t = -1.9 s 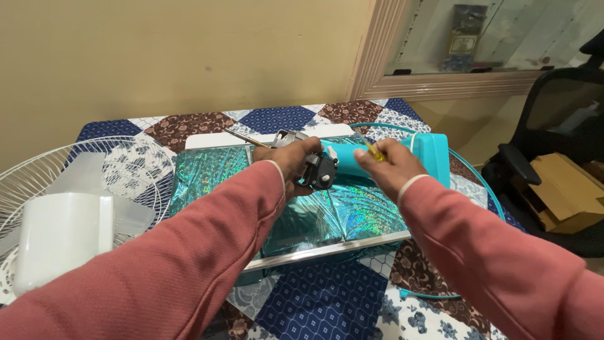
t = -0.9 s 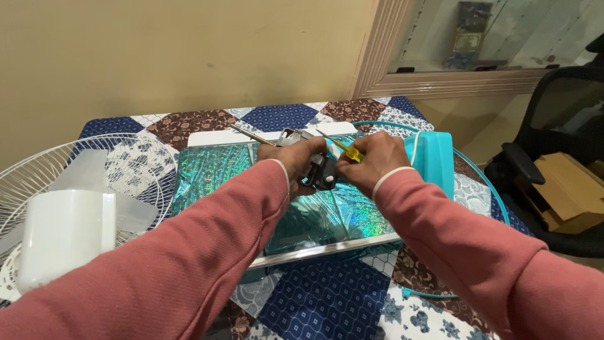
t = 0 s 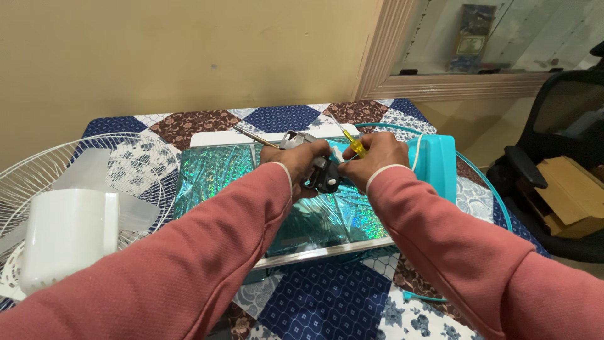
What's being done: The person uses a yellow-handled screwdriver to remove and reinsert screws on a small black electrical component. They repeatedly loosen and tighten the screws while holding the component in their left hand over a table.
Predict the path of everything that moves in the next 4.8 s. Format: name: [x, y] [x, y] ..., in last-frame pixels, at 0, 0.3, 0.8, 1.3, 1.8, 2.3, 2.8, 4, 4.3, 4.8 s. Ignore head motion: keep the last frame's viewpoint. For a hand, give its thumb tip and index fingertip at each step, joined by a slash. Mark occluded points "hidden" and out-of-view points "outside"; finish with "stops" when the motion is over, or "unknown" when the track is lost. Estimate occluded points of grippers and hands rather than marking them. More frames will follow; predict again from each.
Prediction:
yellow-handled screwdriver: [355, 144] [358, 147] [359, 153] [375, 185] [369, 205] [385, 204] [377, 189] [348, 208] [342, 203] [342, 204]
small black gearbox cover: [329, 177] [330, 177] [330, 178] [330, 178] [329, 179] [329, 184] [330, 187] [336, 185] [336, 187] [332, 182]
small dark screw: hidden hidden hidden [357, 204] [353, 223] hidden hidden hidden hidden hidden
left hand: [328, 147]/[310, 156] [328, 148]/[312, 156] [329, 149]/[311, 158] [326, 149]/[309, 157] [327, 152]/[310, 159] [330, 155]/[307, 161] [337, 159]/[321, 163] stops
right hand: [340, 168]/[348, 159] [340, 167]/[349, 162] [342, 175]/[349, 162] [357, 203]/[364, 193] [355, 221]/[360, 212] [382, 195]/[372, 199] [384, 196]/[381, 196] [349, 201]/[349, 218] [338, 196]/[351, 213] [339, 208]/[339, 197]

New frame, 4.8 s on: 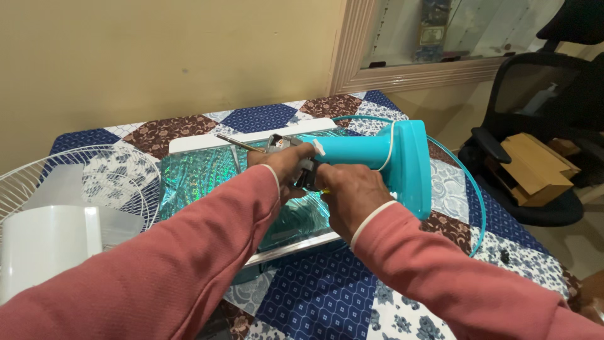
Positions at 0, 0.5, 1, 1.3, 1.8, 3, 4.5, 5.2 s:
yellow-handled screwdriver: [326, 191] [325, 187] [325, 183] [326, 180] [328, 176] [331, 175] [352, 177] hidden
left hand: [314, 148]/[303, 160] [312, 146]/[302, 155] [313, 148]/[309, 159] [312, 145]/[308, 153] [308, 140]/[288, 153] [310, 138]/[302, 149] [301, 136]/[290, 151] [304, 137]/[288, 154]
right hand: [323, 194]/[322, 184] [320, 179]/[336, 180] [320, 185]/[324, 179] [321, 179]/[342, 185] [322, 179]/[324, 174] [314, 183]/[335, 178] [330, 176]/[346, 182] [328, 176]/[338, 191]

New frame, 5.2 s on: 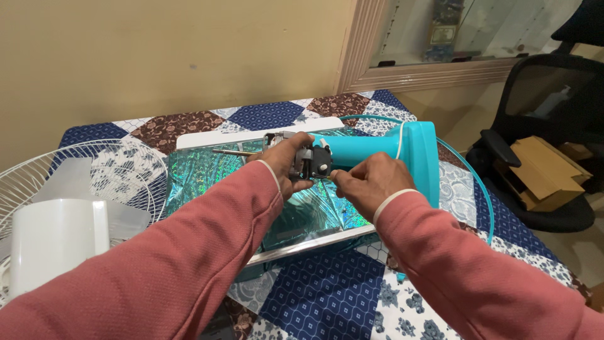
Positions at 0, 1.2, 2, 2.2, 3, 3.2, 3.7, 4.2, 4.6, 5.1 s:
yellow-handled screwdriver: hidden [339, 176] [339, 167] [338, 167] [337, 167] [335, 167] [332, 166] [333, 164] [335, 160] [320, 169]
small black gearbox cover: [322, 162] [319, 158] [319, 158] [318, 158] [316, 153] [317, 154] [317, 156] [316, 154] [316, 154] [315, 149]
left hand: [310, 136]/[294, 152] [309, 135]/[303, 145] [309, 136]/[298, 146] [309, 136]/[298, 147] [304, 130]/[304, 138] [306, 133]/[303, 142] [306, 134]/[301, 144] [305, 132]/[304, 142] [304, 130]/[305, 138] [302, 127]/[303, 137]
right hand: [334, 176]/[344, 190] [319, 172]/[339, 181] [321, 169]/[338, 160] [324, 168]/[344, 180] [320, 175]/[348, 177] [324, 168]/[345, 176] [320, 173]/[337, 170] [335, 168]/[324, 162] [335, 162]/[343, 158] [310, 170]/[313, 165]

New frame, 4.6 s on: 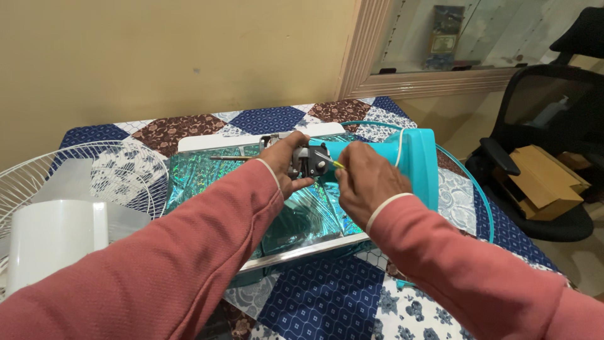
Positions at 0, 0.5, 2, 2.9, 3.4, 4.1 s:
yellow-handled screwdriver: [338, 165] [322, 174] [318, 174] [380, 184] [371, 203] [376, 178]
small dark screw: hidden hidden hidden [356, 193] [349, 214] hidden
left hand: [307, 135]/[308, 143] [305, 132]/[306, 142] [306, 130]/[309, 141] [305, 134]/[304, 142] [309, 139]/[304, 151] [307, 140]/[300, 155]
right hand: [338, 168]/[345, 164] [313, 175]/[316, 170] [311, 176]/[313, 167] [357, 192]/[361, 189] [351, 215]/[352, 209] [343, 186]/[348, 171]

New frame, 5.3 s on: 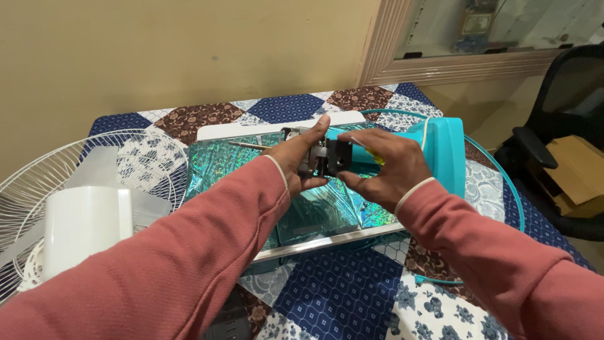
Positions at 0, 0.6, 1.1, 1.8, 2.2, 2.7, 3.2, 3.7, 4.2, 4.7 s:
yellow-handled screwdriver: [376, 157] [423, 175] [408, 183] [418, 179] [386, 146] [389, 158] [404, 167] [401, 153] [388, 143] [389, 155]
fan motor assembly on a teal stand: [320, 154] [314, 153] [312, 152] [312, 154] [318, 157] [319, 162] [322, 169] [319, 163] [318, 160] [317, 158]
small black gearbox cover: [341, 157] [389, 180] [389, 196] stops
left hand: [326, 116]/[327, 144] [316, 114]/[317, 137] [311, 113]/[313, 139] [316, 116]/[315, 140] [322, 120]/[321, 142] [323, 128]/[320, 146] [342, 141]/[331, 158] [338, 136]/[327, 157] [334, 130]/[326, 151] [331, 126]/[323, 154]
right hand: [343, 177]/[343, 137] [385, 192]/[392, 170] [393, 207]/[384, 169] [397, 191]/[400, 173] [386, 156]/[383, 146] [390, 171]/[386, 151] [391, 171]/[387, 164] [384, 160]/[382, 154] [370, 157]/[369, 148] [373, 167]/[371, 153]

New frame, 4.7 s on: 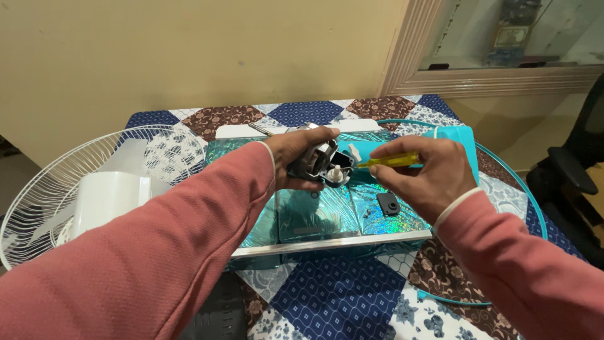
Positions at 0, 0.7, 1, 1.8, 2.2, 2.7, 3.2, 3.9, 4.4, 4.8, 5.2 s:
yellow-handled screwdriver: [392, 161] [398, 143] [397, 157] [362, 159] [358, 163] [372, 144] [385, 156] [385, 167] [384, 158] [372, 164] [373, 161]
fan motor assembly on a teal stand: [324, 161] [323, 159] [324, 157] [320, 158] [321, 156] [323, 147] [320, 151] [327, 153] stops
left hand: [339, 130]/[330, 157] [338, 129]/[330, 151] [336, 127]/[329, 152] [340, 129]/[331, 153] [337, 124]/[328, 149] [329, 105]/[331, 131] [317, 116]/[320, 141] [331, 118]/[331, 141] [331, 120]/[331, 143] [335, 123]/[331, 141] [335, 123]/[330, 143]
right hand: [374, 171]/[374, 158] [386, 140]/[383, 139] [378, 139]/[376, 145] [335, 167]/[348, 162] [343, 165]/[337, 154] [342, 147]/[347, 139] [361, 155]/[352, 154] [365, 157]/[357, 164] [356, 172]/[346, 138] [350, 182]/[342, 138] [344, 187]/[342, 131]

